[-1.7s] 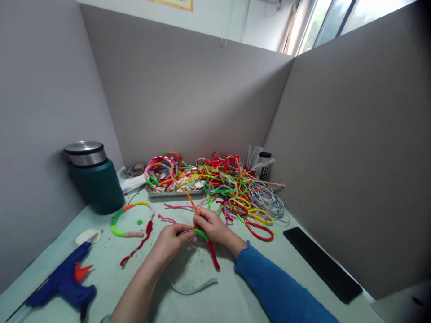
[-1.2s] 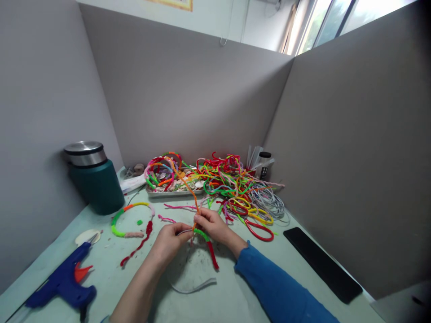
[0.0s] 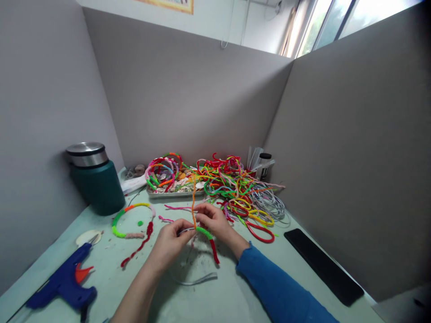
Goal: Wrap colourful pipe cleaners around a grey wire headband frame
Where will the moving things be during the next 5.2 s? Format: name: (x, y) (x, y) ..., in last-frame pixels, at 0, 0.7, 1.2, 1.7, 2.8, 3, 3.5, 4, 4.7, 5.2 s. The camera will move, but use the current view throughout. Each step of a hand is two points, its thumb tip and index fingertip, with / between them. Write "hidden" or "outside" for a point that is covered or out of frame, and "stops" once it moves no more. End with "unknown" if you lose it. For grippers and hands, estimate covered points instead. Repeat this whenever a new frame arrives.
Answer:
grey wire headband frame with red and green wrapping: (201, 231) (202, 227) (201, 227) (197, 225) (195, 224) (194, 223) (189, 216) (186, 216) (184, 210) (189, 214)
orange pipe cleaner: (193, 202) (196, 202) (195, 203) (195, 203) (196, 203) (195, 204) (194, 220) (189, 228) (183, 228) (183, 230)
left hand: (196, 230)/(196, 232) (196, 227)/(195, 229) (195, 226)/(196, 224) (191, 224)/(192, 223) (191, 222)/(190, 222) (190, 221)/(190, 222) (184, 216)/(182, 219) (184, 217)/(181, 220) (177, 212)/(175, 213) (184, 216)/(185, 217)
right hand: (196, 216)/(195, 211) (196, 220)/(196, 227) (198, 222)/(194, 231) (194, 224)/(191, 232) (194, 222)/(192, 232) (193, 221)/(193, 232) (197, 218)/(196, 216) (190, 232)/(189, 230) (188, 234)/(185, 230) (189, 235)/(185, 232)

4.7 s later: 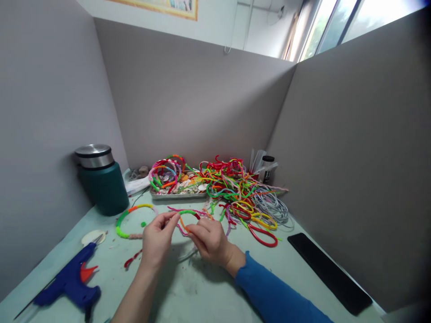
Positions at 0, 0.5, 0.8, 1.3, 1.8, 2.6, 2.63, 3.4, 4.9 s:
grey wire headband frame with red and green wrapping: (187, 212) (192, 216) (192, 216) (191, 216) (191, 221) (192, 223) (192, 223) (190, 223) (195, 225)
orange pipe cleaner: (186, 230) (186, 231) (186, 233) (188, 239) (191, 250) (192, 251) (192, 251) (191, 222) (199, 215)
left hand: (180, 214)/(178, 214) (186, 217)/(187, 218) (187, 218)/(187, 217) (187, 218)/(185, 218) (189, 220)/(187, 222) (189, 220)/(187, 227) (188, 220)/(186, 227) (190, 221)/(188, 227) (193, 222)/(193, 228)
right hand: (191, 236)/(187, 232) (191, 237)/(188, 233) (193, 238)/(188, 234) (196, 227)/(193, 225) (193, 225)/(191, 226) (193, 224)/(192, 224) (193, 224)/(192, 222) (193, 227)/(190, 227) (197, 225)/(193, 225)

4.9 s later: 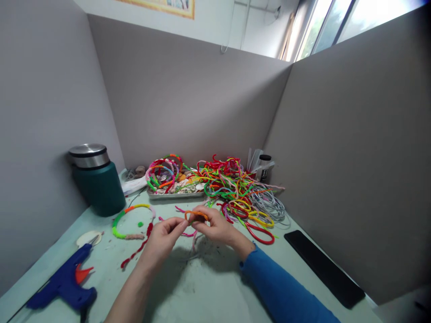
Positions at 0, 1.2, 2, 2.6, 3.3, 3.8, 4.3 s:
grey wire headband frame with red and green wrapping: (192, 223) (199, 226) (201, 227) (193, 220) (192, 222) stops
orange pipe cleaner: (196, 214) (199, 205) (198, 210) (190, 215) (188, 212) (190, 216) (191, 238)
left hand: (190, 221)/(190, 226) (193, 224)/(192, 228) (195, 227)/(195, 221) (189, 221)/(189, 218) (189, 223)/(191, 216) (189, 221)/(191, 222) (188, 219)/(188, 228)
right hand: (195, 224)/(190, 224) (193, 208)/(192, 214) (188, 215)/(191, 222) (191, 214)/(191, 224) (190, 219)/(192, 222) (190, 218)/(193, 220) (187, 219)/(189, 221)

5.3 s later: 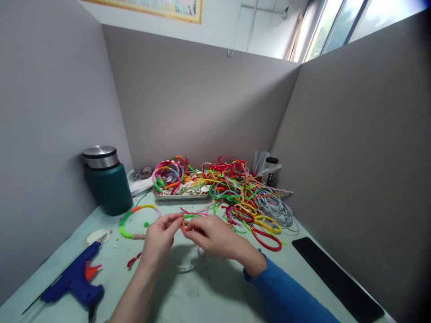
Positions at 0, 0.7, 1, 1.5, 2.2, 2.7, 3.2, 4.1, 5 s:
grey wire headband frame with red and green wrapping: (189, 217) (193, 222) (193, 222) (194, 226) (194, 223) (193, 222) (199, 222) (199, 223) (191, 221)
orange pipe cleaner: (185, 227) (196, 244) (196, 246) (198, 253) (197, 250) (196, 249) (193, 243) (193, 246) (191, 222)
left hand: (186, 217)/(183, 215) (193, 223)/(191, 222) (193, 223)/(190, 223) (194, 224)/(191, 226) (193, 224)/(192, 222) (192, 222)/(191, 224) (192, 222)/(191, 224) (191, 222)/(191, 224) (189, 219)/(188, 222)
right hand: (189, 232)/(192, 238) (196, 222)/(195, 223) (196, 222)/(193, 223) (198, 227)/(195, 229) (197, 225)/(195, 222) (196, 224)/(194, 221) (196, 224)/(194, 220) (194, 224)/(192, 221) (193, 224)/(193, 227)

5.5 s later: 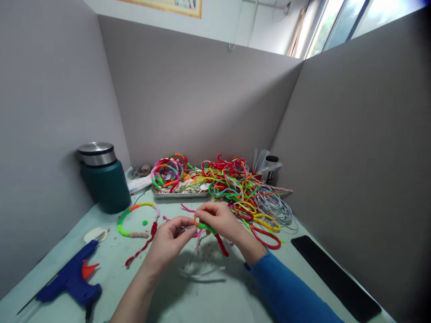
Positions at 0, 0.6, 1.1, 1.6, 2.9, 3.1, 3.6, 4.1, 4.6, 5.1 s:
grey wire headband frame with red and green wrapping: (204, 227) (205, 227) (197, 219) (190, 215) (190, 214) (194, 217) (208, 230) (207, 229) (190, 214) (191, 211)
orange pipe cleaner: (196, 219) (197, 222) (193, 216) (184, 222) (186, 219) (192, 217) (200, 225) (199, 225) (183, 214) (181, 217)
left hand: (197, 228)/(197, 226) (196, 227)/(198, 221) (190, 220)/(190, 221) (183, 216)/(181, 216) (182, 218)/(186, 213) (188, 222)/(193, 219) (195, 231)/(198, 224) (196, 227)/(199, 226) (180, 214)/(180, 214) (179, 214)/(179, 212)
right hand: (196, 213)/(197, 221) (196, 216)/(197, 223) (198, 209)/(198, 214) (186, 236)/(186, 229) (191, 222)/(187, 225) (197, 214)/(193, 215) (198, 217)/(197, 221) (199, 223)/(200, 228) (203, 205)/(199, 210) (185, 233)/(185, 234)

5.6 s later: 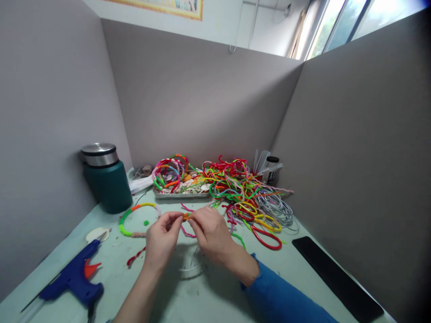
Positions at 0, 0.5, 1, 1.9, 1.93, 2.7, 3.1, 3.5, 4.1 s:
grey wire headband frame with red and green wrapping: (191, 214) (197, 223) (203, 225) (193, 212) (193, 212) (190, 212) (192, 212) (193, 216) (202, 223)
orange pipe cleaner: (186, 217) (194, 219) (197, 222) (185, 212) (185, 212) (184, 216) (184, 217) (189, 217) (197, 220)
left hand: (184, 216)/(183, 216) (193, 222)/(193, 222) (193, 223)/(195, 219) (182, 217)/(186, 213) (181, 217)/(185, 213) (183, 215)/(182, 212) (183, 216)/(181, 212) (187, 217)/(186, 215) (193, 226)/(196, 225)
right hand: (191, 221)/(190, 226) (198, 212)/(196, 219) (198, 213)/(197, 216) (200, 210)/(204, 217) (200, 210)/(204, 217) (194, 221)/(189, 221) (191, 227)/(189, 230) (195, 217)/(192, 224) (200, 212)/(197, 216)

